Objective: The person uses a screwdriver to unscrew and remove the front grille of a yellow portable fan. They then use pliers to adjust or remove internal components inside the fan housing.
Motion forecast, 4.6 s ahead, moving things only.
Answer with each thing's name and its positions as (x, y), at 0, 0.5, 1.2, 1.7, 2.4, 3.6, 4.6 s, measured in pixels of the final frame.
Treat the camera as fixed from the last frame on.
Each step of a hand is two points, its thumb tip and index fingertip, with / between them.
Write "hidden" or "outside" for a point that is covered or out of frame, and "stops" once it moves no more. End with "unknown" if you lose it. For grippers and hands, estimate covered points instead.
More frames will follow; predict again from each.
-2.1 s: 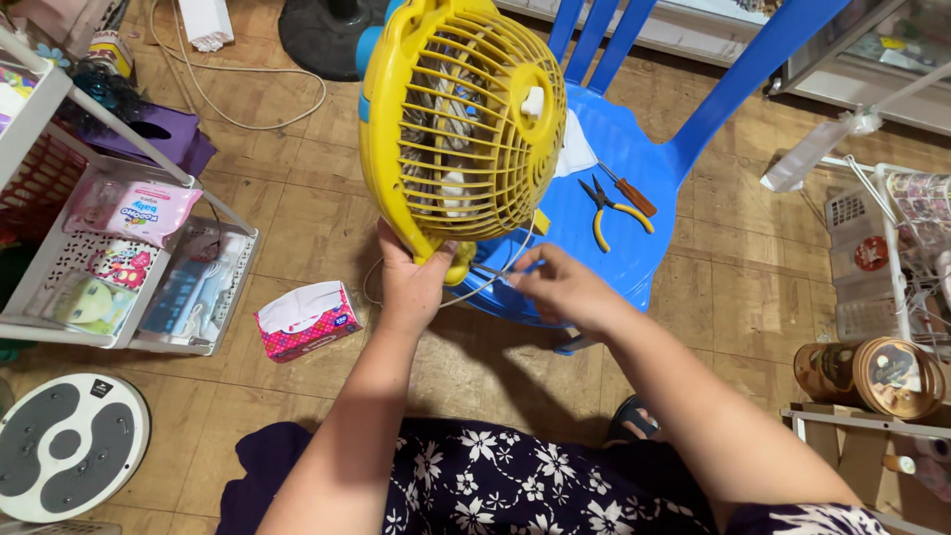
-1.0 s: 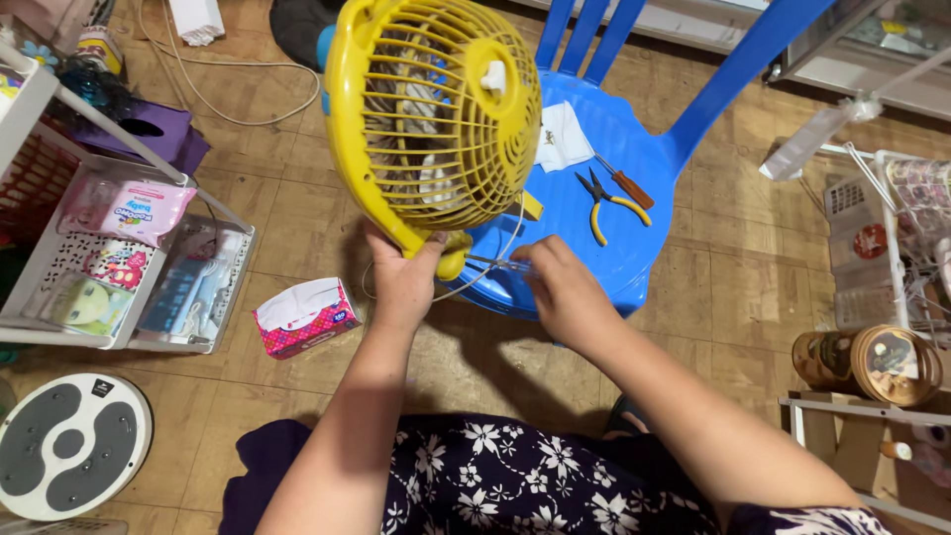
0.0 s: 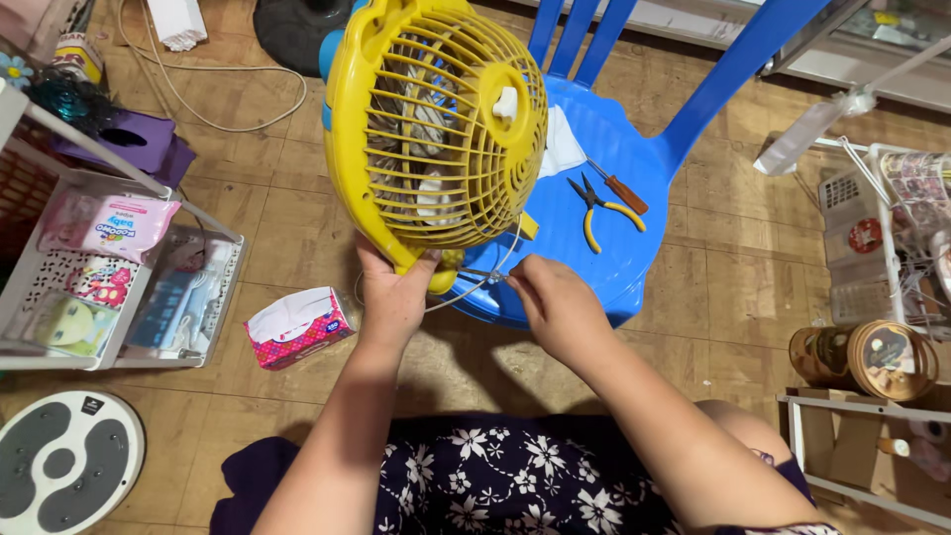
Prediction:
yellow portable fan: (431, 131) (391, 128) (381, 127) (371, 133) (357, 141) (376, 136) (472, 141)
clear-handled screwdriver: (498, 276) (497, 270) (491, 276) (517, 276) (507, 294) (488, 272) (483, 295)
left hand: (435, 249)/(389, 209) (415, 242)/(368, 205) (406, 243)/(363, 206) (398, 253)/(368, 216) (384, 248)/(358, 211) (408, 251)/(361, 212) (438, 257)/(403, 217)
right hand: (514, 286)/(520, 278) (504, 275)/(511, 276) (512, 303)/(499, 295) (544, 287)/(540, 276) (517, 303)/(525, 287) (499, 280)/(505, 268) (497, 293)/(494, 306)

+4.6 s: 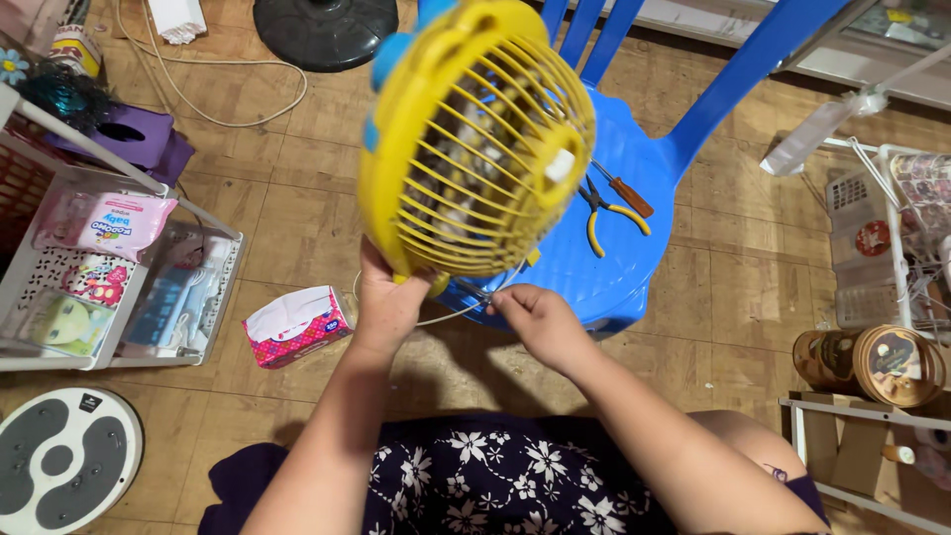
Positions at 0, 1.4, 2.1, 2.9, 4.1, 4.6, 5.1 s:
yellow portable fan: (473, 141) (488, 150) (491, 154) (492, 159) (476, 145) (480, 146) (471, 147)
right hand: (498, 297)/(495, 309) (484, 312)/(485, 293) (489, 307)/(490, 321) (487, 314)/(487, 325) (497, 310)/(489, 325) (503, 305)/(486, 324) (491, 304)/(490, 311)

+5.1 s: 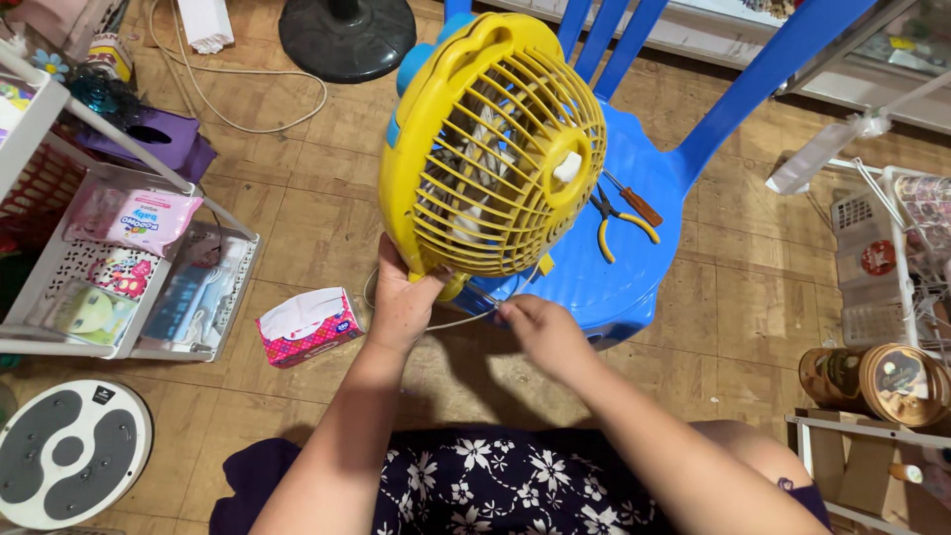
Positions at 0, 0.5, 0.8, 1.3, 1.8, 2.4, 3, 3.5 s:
yellow portable fan: (489, 152) (487, 150) (487, 147) (494, 148) (497, 151) (501, 130) (605, 206) (538, 183)
clear-handled screwdriver: (496, 305) (495, 305) (494, 307) (499, 305) (496, 305) (572, 268) (591, 269) (609, 271)
left hand: (453, 265)/(416, 219) (451, 263)/(418, 225) (451, 262)/(416, 221) (452, 266)/(421, 225) (452, 266)/(423, 225) (453, 248)/(409, 205) (508, 300)/(487, 270) (463, 279)/(435, 231)
right hand: (503, 305)/(501, 312) (500, 313)/(504, 313) (501, 307)/(501, 322) (503, 293)/(496, 315) (492, 311)/(501, 308) (582, 276)/(587, 265) (498, 280)/(472, 264) (488, 333)/(476, 320)

